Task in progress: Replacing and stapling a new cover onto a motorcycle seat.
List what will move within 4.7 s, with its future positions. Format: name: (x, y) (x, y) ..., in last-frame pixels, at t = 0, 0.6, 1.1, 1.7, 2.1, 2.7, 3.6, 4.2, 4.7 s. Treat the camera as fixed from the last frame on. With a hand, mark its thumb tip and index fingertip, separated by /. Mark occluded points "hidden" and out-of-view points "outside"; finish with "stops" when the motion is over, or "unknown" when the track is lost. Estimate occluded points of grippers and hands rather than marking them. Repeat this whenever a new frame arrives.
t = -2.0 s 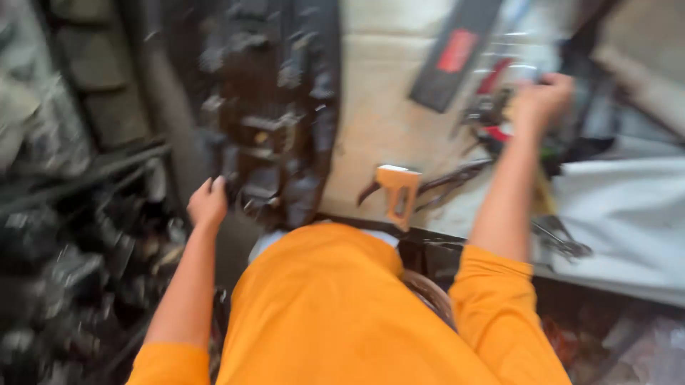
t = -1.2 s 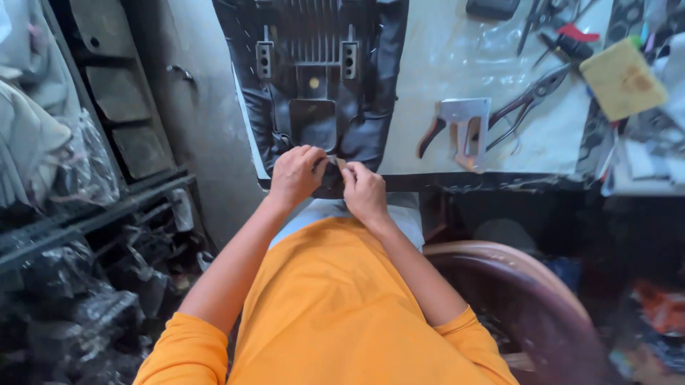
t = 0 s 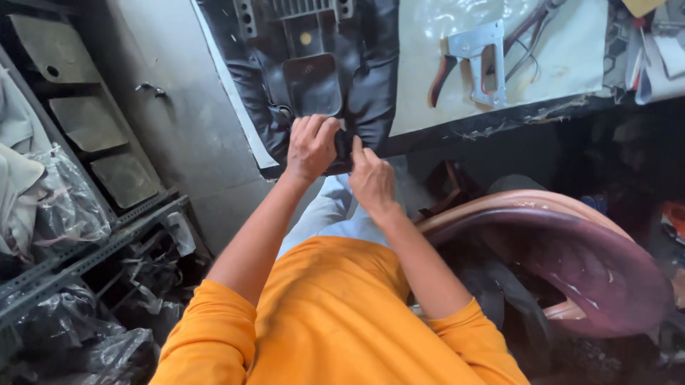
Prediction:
black motorcycle seat: (300, 27) (306, 22) (298, 16) (302, 26) (297, 3) (291, 9) (282, 3) outside outside
cutting blade with yellow grip: (353, 139) (349, 189) (352, 130) (350, 123) (353, 115) (359, 133) (342, 134) (349, 140) (349, 140)
left hand: (333, 128)/(337, 123) (331, 125)/(334, 122) (344, 119)/(323, 128) (338, 124)/(329, 135) (337, 120)/(329, 133) (330, 124)/(324, 135) (323, 133)/(316, 144) (316, 109)/(301, 110) (304, 99)/(281, 96)
right hand: (359, 162)/(357, 137) (350, 202)/(348, 193) (356, 136)/(358, 124) (354, 134)/(355, 124) (359, 124)/(361, 113) (362, 144)/(363, 134) (348, 141)/(347, 130) (351, 145)/(352, 134) (352, 140)/(353, 129)

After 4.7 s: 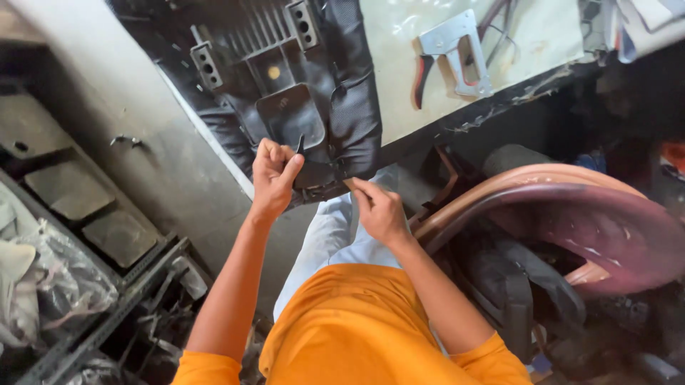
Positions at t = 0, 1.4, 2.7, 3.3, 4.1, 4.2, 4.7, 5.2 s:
black motorcycle seat: (262, 34) (256, 45) (267, 77) (297, 56) (261, 78) (262, 87) (278, 61) (274, 53)
cutting blade with yellow grip: (350, 184) (329, 202) (426, 124) (440, 136) stops
triangular black vinyl scrap: hidden (278, 162) (458, 123) stops
left hand: (299, 155)/(277, 158) (269, 157)/(258, 162) (338, 231)/(333, 231) (345, 252)/(343, 249) (378, 214)/(367, 209) (382, 213)/(371, 207) (379, 192)/(376, 193) (382, 180)/(376, 197)
right hand: (354, 185)/(352, 174) (331, 210)/(336, 202) (407, 155)/(413, 153) (369, 198)/(377, 195) (381, 201)/(357, 200) (359, 226)/(332, 232) (374, 204)/(366, 207) (366, 204)/(361, 205)

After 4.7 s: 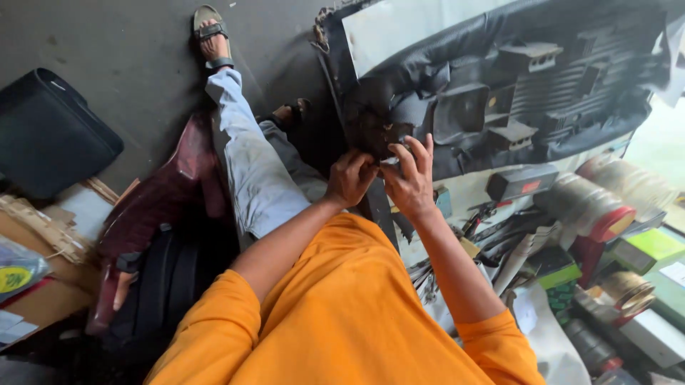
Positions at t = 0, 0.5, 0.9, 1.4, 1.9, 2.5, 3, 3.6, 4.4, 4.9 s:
black motorcycle seat: (535, 96) (533, 90) (527, 82) (520, 75) (534, 81) (535, 86) (534, 68) (532, 53) (567, 75) (587, 90)
metal staple gun: (441, 201) (441, 201) (441, 201) (449, 199) (420, 208) (402, 199) (396, 215) (400, 225) (400, 228) (423, 228)
left hand: (375, 166)/(369, 162) (373, 163)/(348, 159) (367, 160)/(347, 156) (367, 156)/(345, 151) (377, 163)/(357, 156) (379, 171)/(356, 159) (383, 163)/(359, 152) (374, 142)/(374, 149) (452, 194)/(450, 184) (434, 199)/(448, 183)
right hand: (383, 170)/(384, 165) (380, 162)/(381, 159) (429, 189)/(431, 189) (464, 187)/(461, 184) (406, 229)/(418, 197) (386, 214)/(399, 197) (391, 239)/(404, 209) (399, 241)/(401, 233) (394, 243)/(397, 231) (402, 235)/(407, 229)

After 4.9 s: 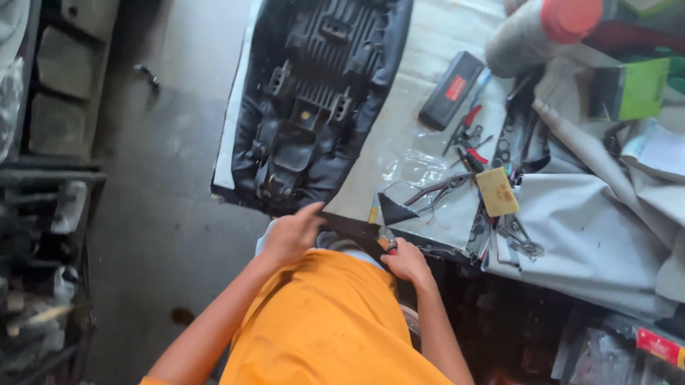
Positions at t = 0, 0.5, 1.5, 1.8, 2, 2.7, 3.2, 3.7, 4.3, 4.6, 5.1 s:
black motorcycle seat: (321, 70) (298, 63) (273, 36) (273, 35) (288, 41) (301, 10) outside outside outside stops
metal staple gun: (385, 241) (362, 118) (343, 82) (347, 180) (360, 181) (362, 168) stops
left hand: (315, 224)/(320, 205) (220, 155)/(207, 141) (225, 124)/(220, 116) (222, 123)/(217, 114) (224, 124)/(221, 116) outside/(275, 3) outside (286, 92)/(270, 56) (301, 38)/outside outside outside
right hand: (383, 257)/(395, 247) (370, 137)/(372, 125) (353, 106)/(357, 89) (349, 196)/(362, 189) (350, 196)/(368, 190) (392, 12)/(370, 13) outside (325, 78)/(359, 80) (308, 32)/(348, 15) outside outside

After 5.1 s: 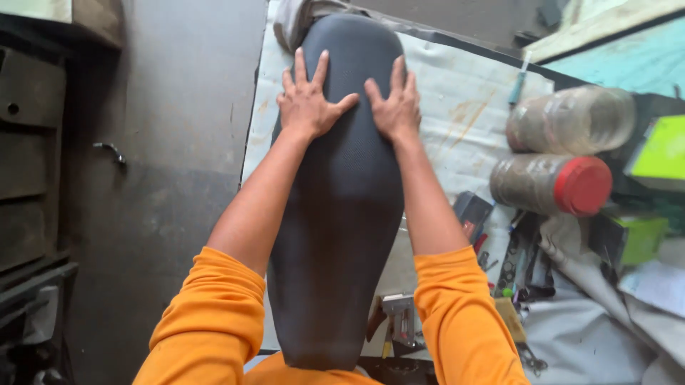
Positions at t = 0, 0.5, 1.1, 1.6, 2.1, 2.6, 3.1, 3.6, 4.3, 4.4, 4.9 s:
black motorcycle seat: (337, 187) (337, 187) (337, 225) outside (327, 301) (305, 293) (312, 297) (326, 273) (319, 262) (321, 252) (340, 253)
left hand: (355, 99)/(323, 48) (339, 294)/(343, 261) (299, 317)/(315, 308) outside/(356, 384) (330, 373)/(323, 349) outside/(331, 365) outside/(365, 376) (338, 374)/(343, 359) (346, 344)/(359, 344) (351, 352)/(368, 346) (331, 348)/(349, 341)
right hand: (366, 83)/(402, 56) (339, 271)/(354, 240) (361, 337)/(374, 308) outside outside outside/(363, 383) (366, 379)/(363, 378) (362, 357)/(367, 353) (337, 337)/(341, 327) (330, 328)/(328, 323) (325, 348)/(326, 347)

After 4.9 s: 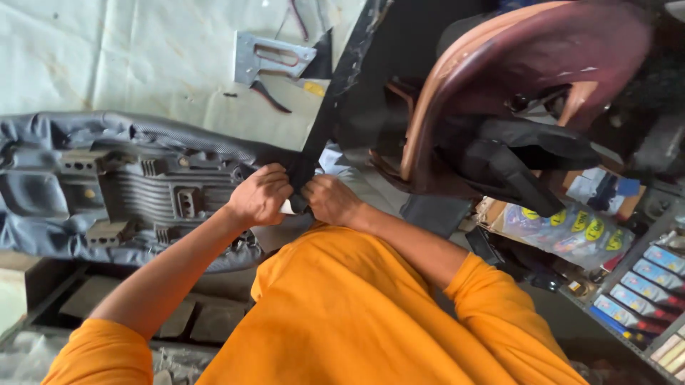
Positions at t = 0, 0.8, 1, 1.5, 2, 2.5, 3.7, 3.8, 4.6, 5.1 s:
black motorcycle seat: (128, 190) (136, 179) (142, 177) (152, 177) (147, 172) (154, 163) (135, 154) (134, 148) (145, 144) (145, 159)
metal staple gun: (268, 62) (268, 62) (268, 62) (268, 62) (268, 62) (264, 23) (329, 179) (330, 188) (320, 187) (327, 175)
right hand: (310, 201)/(311, 200) (296, 213)/(299, 191) (288, 213)/(287, 203) (284, 212)/(284, 196) (303, 209)/(288, 199) (264, 62)/(280, 13) (333, 181)/(324, 165) (332, 188)/(323, 167) (339, 186)/(326, 173) (334, 172)/(328, 162)

